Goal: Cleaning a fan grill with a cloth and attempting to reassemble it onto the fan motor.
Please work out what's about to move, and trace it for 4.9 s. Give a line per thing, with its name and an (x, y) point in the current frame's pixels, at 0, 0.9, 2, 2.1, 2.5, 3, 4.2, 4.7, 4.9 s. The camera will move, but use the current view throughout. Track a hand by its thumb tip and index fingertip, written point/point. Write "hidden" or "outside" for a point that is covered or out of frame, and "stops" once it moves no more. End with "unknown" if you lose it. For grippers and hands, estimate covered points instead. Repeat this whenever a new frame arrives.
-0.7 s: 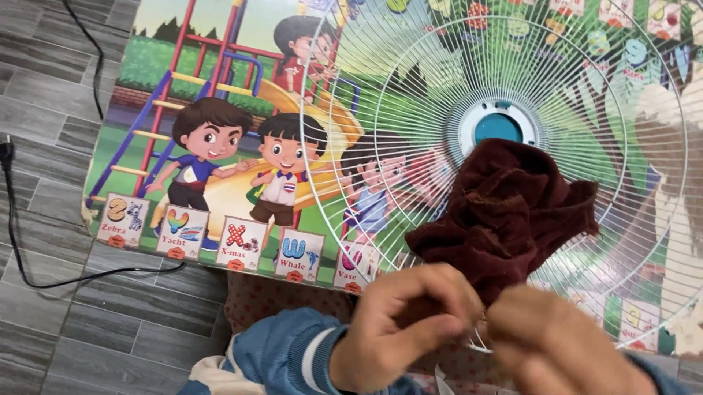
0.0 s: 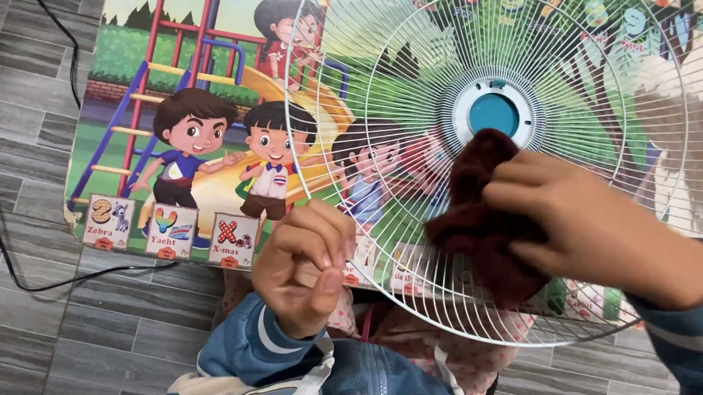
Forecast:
white wire fan grill: (493, 116) (489, 108) (489, 108) (489, 108) (489, 108) (489, 108) (516, 102) (527, 95) (513, 99)
dark maroon cloth: (489, 219) (508, 170) (508, 170) (508, 170) (508, 170) (508, 170) (474, 170) (478, 138) (467, 168)
left hand: (340, 269)/(324, 263) (415, 322)/(424, 314) (443, 358)/(449, 359) (440, 355)/(448, 354) (444, 353)/(453, 359) (444, 363)/(452, 368) (424, 283)/(376, 281) (432, 277)/(393, 277) (431, 279)/(407, 274)
right hand: (526, 242)/(501, 207) (448, 344)/(499, 350) (455, 364)/(519, 369) (454, 361)/(518, 366) (456, 357)/(515, 368) (461, 362)/(523, 371) (440, 209)/(419, 144) (450, 177)/(435, 120) (423, 217)/(406, 156)

